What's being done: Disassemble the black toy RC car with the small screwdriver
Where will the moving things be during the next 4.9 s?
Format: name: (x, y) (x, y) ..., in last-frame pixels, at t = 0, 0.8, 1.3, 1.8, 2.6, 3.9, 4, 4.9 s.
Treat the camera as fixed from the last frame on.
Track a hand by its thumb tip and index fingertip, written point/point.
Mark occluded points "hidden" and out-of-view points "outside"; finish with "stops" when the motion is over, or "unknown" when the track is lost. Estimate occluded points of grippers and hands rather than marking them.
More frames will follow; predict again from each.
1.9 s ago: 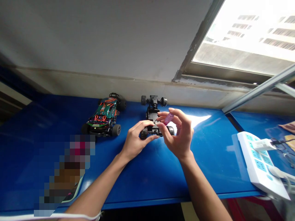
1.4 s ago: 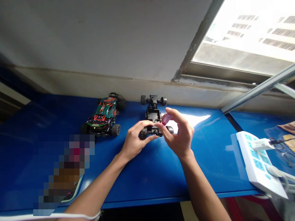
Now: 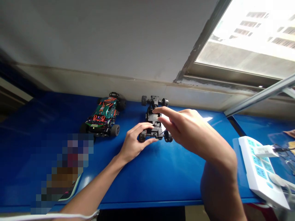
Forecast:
small purple-handled screwdriver: hidden (171, 125) (169, 123) (168, 120) hidden (168, 121) (168, 120) (175, 110)
left hand: (157, 139)/(154, 128) (156, 139)/(153, 127) (157, 139)/(153, 128) (156, 138)/(153, 127) (155, 138)/(152, 127) (154, 137)/(155, 128) (155, 138)/(156, 130) (142, 121)/(143, 122)
right hand: (162, 120)/(155, 115) (162, 123)/(156, 112) (164, 121)/(152, 104) (160, 119)/(153, 107) (160, 120)/(158, 120) (167, 125)/(153, 112) (168, 125)/(154, 112) (173, 110)/(165, 98)

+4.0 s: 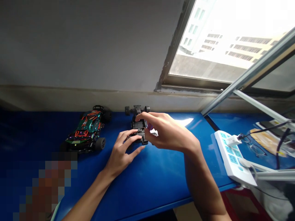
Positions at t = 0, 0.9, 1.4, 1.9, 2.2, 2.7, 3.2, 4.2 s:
small purple-handled screwdriver: (149, 127) (150, 118) (144, 121) (148, 120) (152, 118) (154, 117) (156, 118) (150, 125)
left hand: (142, 146)/(142, 138) (126, 131)/(127, 132) (125, 144)/(126, 146) (123, 143)/(128, 144) (122, 144)/(128, 143) (114, 139)/(124, 132) (132, 141)/(134, 131) (132, 142)/(136, 133)
right hand: (149, 131)/(136, 121) (149, 118)/(140, 109) (144, 122)/(135, 115) (148, 120)/(139, 112) (151, 119)/(143, 110) (155, 118)/(147, 109) (158, 118)/(148, 111) (146, 119)/(140, 111)

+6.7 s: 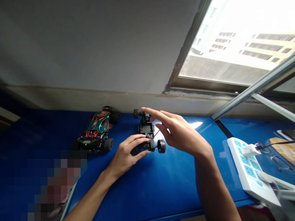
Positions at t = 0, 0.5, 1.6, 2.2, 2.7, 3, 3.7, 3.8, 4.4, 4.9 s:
small purple-handled screwdriver: (160, 130) (159, 133) (160, 127) (160, 129) (161, 128) (159, 129) (163, 124) stops
black rear axle with wheels: (150, 145) (150, 145) (150, 145) (150, 145) (150, 145) (150, 145) (150, 145) (150, 145) (149, 144) (157, 139)
left hand: (148, 151)/(149, 141) (148, 151)/(149, 141) (147, 151)/(148, 141) (148, 151)/(149, 141) (147, 151)/(148, 140) (147, 151)/(148, 141) (144, 144)/(143, 132) (141, 142)/(141, 133) (136, 137)/(137, 137) (137, 146)/(139, 147)
right hand: (156, 124)/(142, 107) (153, 125)/(145, 112) (154, 127)/(140, 111) (150, 125)/(147, 119) (153, 125)/(142, 111) (152, 127)/(144, 115) (155, 123)/(146, 107) (152, 124)/(144, 109) stops

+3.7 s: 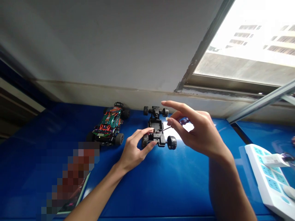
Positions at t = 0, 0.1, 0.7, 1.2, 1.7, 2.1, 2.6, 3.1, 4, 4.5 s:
black rear axle with wheels: (160, 141) (160, 141) (162, 142) (170, 137) stops
left hand: (154, 141)/(153, 130) (152, 139)/(152, 131) (147, 134)/(147, 134) (146, 143)/(148, 144) (140, 144)/(145, 133) (135, 139)/(143, 132) (137, 140)/(147, 132) (139, 140)/(144, 133) (134, 139)/(143, 132) (133, 138)/(142, 132)
right hand: (169, 121)/(162, 104) (167, 122)/(160, 106) (166, 121)/(158, 106) (167, 121)/(157, 107) (168, 121)/(158, 106) (165, 121)/(156, 107) (166, 121)/(157, 106) (167, 122)/(157, 107) (168, 120)/(160, 105) (169, 121)/(160, 106)

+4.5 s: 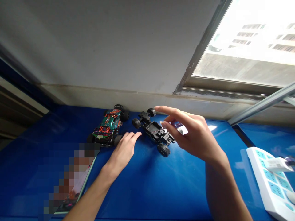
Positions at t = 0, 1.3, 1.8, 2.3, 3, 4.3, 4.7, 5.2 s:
black RC car with teal shell: (153, 129) (153, 127) (159, 135) (154, 132) (153, 132) (140, 124) (139, 123) (142, 127)
small purple-handled screwdriver: (175, 125) (177, 121) (186, 133) (172, 142) (168, 139) (168, 139) hidden hidden
black rear axle with wheels: (167, 140) (170, 138) (160, 155) (155, 151) (153, 152) (150, 145) (149, 146) (157, 144)
left hand: (132, 140)/(141, 134) (163, 160)/(166, 145) (161, 160)/(155, 146) (154, 158)/(149, 146) (147, 153)/(152, 141) (142, 134)/(134, 119) (147, 139)/(130, 114) (152, 150)/(143, 122)
right hand: (165, 124)/(155, 110) (173, 114)/(170, 103) (188, 126)/(186, 126) (174, 147)/(171, 145) (159, 162)/(157, 142) (149, 153)/(153, 135) (155, 148)/(162, 131) (155, 147)/(161, 133)

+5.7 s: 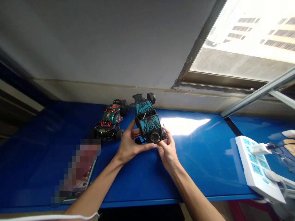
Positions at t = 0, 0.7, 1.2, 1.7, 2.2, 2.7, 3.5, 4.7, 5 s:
black RC car with teal shell: (147, 120) (139, 115) (144, 119) (137, 115) (140, 116) (144, 119) (136, 116) (150, 124) (153, 124)
black rear axle with wheels: (162, 136) (151, 136) (159, 133) (151, 135) (152, 137) (155, 143) (164, 137) (181, 126) (180, 125)
left hand: (157, 146)/(146, 119) (149, 133)/(139, 118) (157, 144)/(140, 121) (148, 133)/(137, 117) (149, 133)/(141, 118) (151, 137)/(146, 121) (128, 125)/(139, 118) (146, 139)/(147, 125) (136, 129)/(150, 125)
right hand: (155, 139)/(161, 127) (152, 141)/(162, 123) (153, 141)/(161, 124) (152, 142)/(163, 122) (155, 137)/(162, 124) (155, 141)/(161, 124) (169, 134)/(167, 125) (171, 137)/(171, 132) (172, 137)/(170, 131)

